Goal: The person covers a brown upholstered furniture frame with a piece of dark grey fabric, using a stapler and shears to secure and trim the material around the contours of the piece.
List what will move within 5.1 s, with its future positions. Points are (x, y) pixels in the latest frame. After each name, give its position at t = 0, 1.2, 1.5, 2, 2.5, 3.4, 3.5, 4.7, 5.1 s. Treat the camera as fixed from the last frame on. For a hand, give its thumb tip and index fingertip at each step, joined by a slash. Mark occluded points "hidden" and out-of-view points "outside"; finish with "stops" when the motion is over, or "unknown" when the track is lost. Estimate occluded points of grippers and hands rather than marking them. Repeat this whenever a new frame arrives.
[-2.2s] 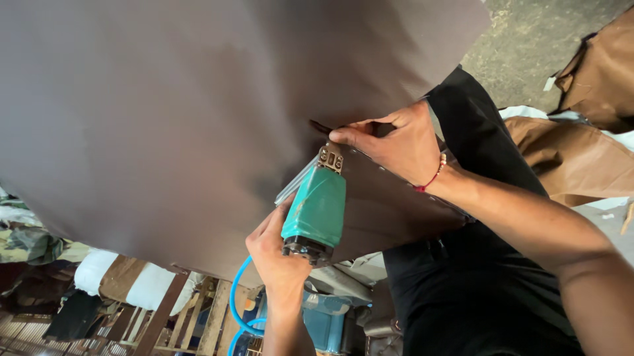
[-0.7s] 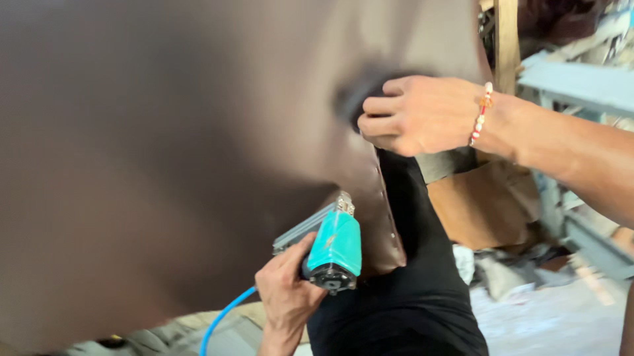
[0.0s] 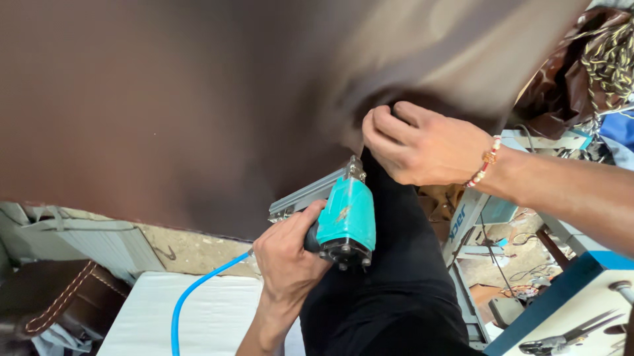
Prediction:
teal pneumatic staple gun: (335, 216) (327, 179) (324, 177) (307, 185) (306, 191) (303, 216) (302, 214) (328, 207) (328, 207)
dark grey-brown faux leather sheet: (238, 104) (269, 63) (273, 59) (268, 54) (271, 56) (95, 25) (82, 14) outside (257, 55)
left hand: (338, 230)/(323, 202) (324, 197)/(322, 159) (324, 192)/(324, 156) (287, 207)/(309, 162) (298, 206)/(310, 170) (306, 253)/(305, 231) (308, 252)/(304, 227) (408, 122)/(386, 120) (397, 125)/(382, 138)
right hand: (398, 146)/(382, 121) (409, 149)/(386, 121) (408, 151)/(386, 122) (407, 148)/(389, 128) (412, 148)/(394, 127) (488, 92)/(503, 94) (484, 94)/(502, 100) (408, 87)/(389, 101) (374, 73)/(380, 114)

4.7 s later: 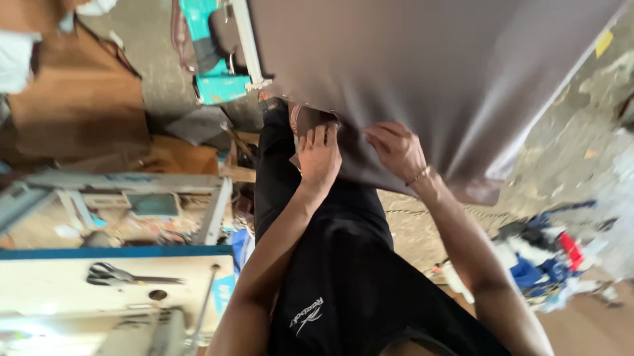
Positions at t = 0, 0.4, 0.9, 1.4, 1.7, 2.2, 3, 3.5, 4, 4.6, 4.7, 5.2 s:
dark grey-brown faux leather sheet: (426, 64) (395, 55) (364, 47) (354, 49) (347, 49) (325, 56) (356, 47) (373, 61) (366, 66) (362, 69) (364, 68) (362, 77)
left hand: (332, 135)/(333, 122) (339, 131)/(331, 123) (336, 125)/(328, 121) (335, 129)/(328, 123) (336, 125)/(328, 125) (332, 136)/(324, 127) (331, 127)/(328, 119) (341, 131)/(330, 120) (346, 127)/(339, 112) (336, 114)/(337, 109) (334, 115)/(337, 108) (338, 111)/(340, 105)
right hand: (369, 137)/(365, 129) (361, 115)/(340, 119) (363, 109)/(345, 117) (350, 109)/(340, 116) (352, 105)/(340, 113) (356, 97)/(330, 109) (352, 134)/(355, 112) (354, 145)/(358, 132) (356, 141)/(354, 133) (347, 121)/(356, 105) (352, 120)/(358, 102) (349, 117)/(353, 107)

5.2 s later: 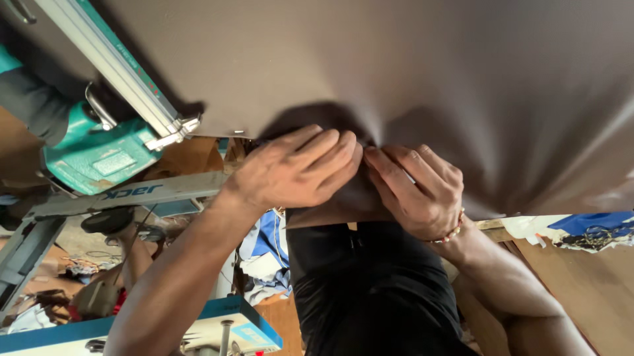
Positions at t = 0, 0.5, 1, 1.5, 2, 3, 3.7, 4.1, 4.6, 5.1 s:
dark grey-brown faux leather sheet: (386, 79) (390, 91) (386, 71) (376, 64) (374, 61) (367, 63) (373, 60) (375, 61) (418, 62) (444, 69)
left hand: (347, 153)/(350, 143) (367, 207)/(345, 164) (372, 199)/(348, 169) (352, 173)/(350, 164) (351, 170)/(349, 159) (349, 178)/(349, 148) (353, 197)/(345, 161) (346, 202)/(339, 166) (311, 216)/(302, 213) (298, 213)/(290, 208)
right hand: (369, 157)/(374, 147) (374, 160)/(360, 149) (380, 163)/(362, 150) (373, 154)/(366, 150) (375, 153)/(368, 146) (378, 153)/(369, 145) (363, 154)/(356, 150) (372, 160)/(354, 150) (381, 167)/(362, 151) (402, 165)/(366, 156)

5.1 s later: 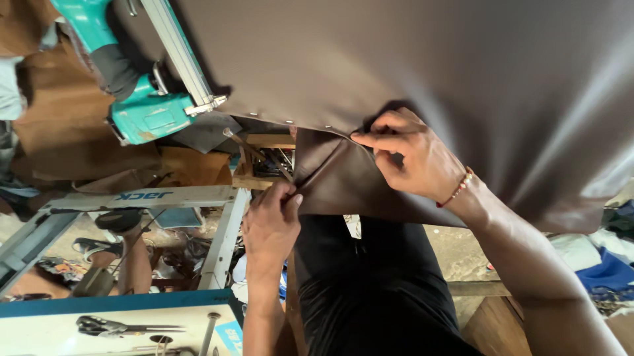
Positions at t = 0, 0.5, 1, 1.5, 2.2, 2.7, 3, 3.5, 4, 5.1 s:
dark grey-brown faux leather sheet: (416, 79) (388, 64) (361, 64) (361, 66) (421, 73) (345, 24) (335, 39) (328, 45) (334, 31) (362, 33)
left hand: (297, 192)/(290, 188) (341, 155)/(334, 146) (328, 122)/(340, 112) (325, 131)/(337, 118) (346, 187)/(330, 157) (380, 176)/(348, 143) (389, 176)/(370, 138) (389, 186)/(381, 155) (324, 205)/(319, 193) (326, 151)/(316, 152)
right hand: (383, 151)/(355, 139) (373, 170)/(378, 155) (345, 185)/(345, 171) (367, 178)/(364, 159) (354, 152)/(343, 137) (374, 143)/(363, 123) (385, 157)/(369, 140) (346, 184)/(350, 168) (385, 156)/(375, 140) (351, 129)/(340, 114)

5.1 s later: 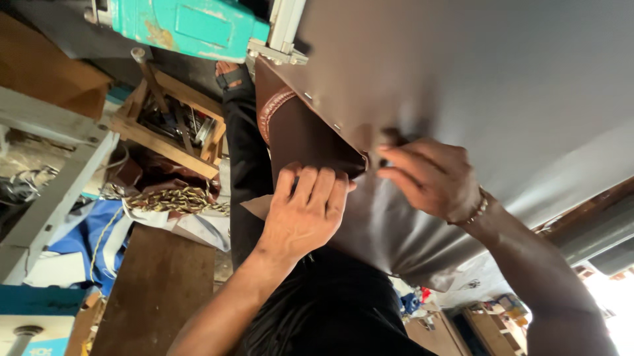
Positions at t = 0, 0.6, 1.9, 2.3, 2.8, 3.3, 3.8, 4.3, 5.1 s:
dark grey-brown faux leather sheet: (466, 99) (455, 91) (448, 120) (428, 117) (421, 109) (419, 114) (429, 128) (433, 130) (510, 142)
left hand: (350, 182)/(338, 177) (347, 192)/(349, 177) (353, 170)/(364, 163) (358, 164)/(376, 160) (372, 160)/(383, 154) (369, 159)/(379, 153) (376, 159)/(377, 146) (374, 162)/(375, 149) (364, 150)/(359, 139)
right hand: (380, 170)/(383, 152) (387, 161)/(366, 164) (384, 179)/(407, 165) (379, 181)/(394, 169) (385, 186)/(392, 171) (382, 195)/(383, 172) (369, 209)/(367, 187) (366, 200)/(370, 194) (353, 231)/(384, 206)

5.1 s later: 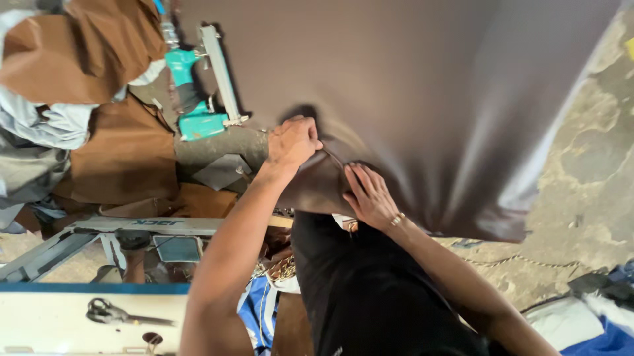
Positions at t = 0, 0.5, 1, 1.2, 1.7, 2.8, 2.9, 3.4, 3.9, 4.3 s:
dark grey-brown faux leather sheet: (406, 84) (421, 56) (410, 76) (401, 75) (394, 76) (397, 67) (403, 70) (382, 97) (365, 106) (346, 93)
left hand: (320, 142)/(310, 137) (302, 174)/(292, 169) (313, 176)/(303, 156) (308, 174)/(308, 166) (314, 167)/(309, 165) (311, 165)/(305, 161) (312, 164)/(306, 161) (320, 166)/(310, 166) (313, 162)/(302, 162) (312, 163)/(298, 162)
right hand: (345, 195)/(347, 167) (359, 202)/(359, 176) (334, 162)/(331, 157) (330, 169)/(322, 158) (325, 160)/(319, 152) (320, 166)/(311, 156) (324, 166)/(314, 157) (324, 163)/(319, 152) (322, 174)/(319, 155) (325, 171)/(327, 155)

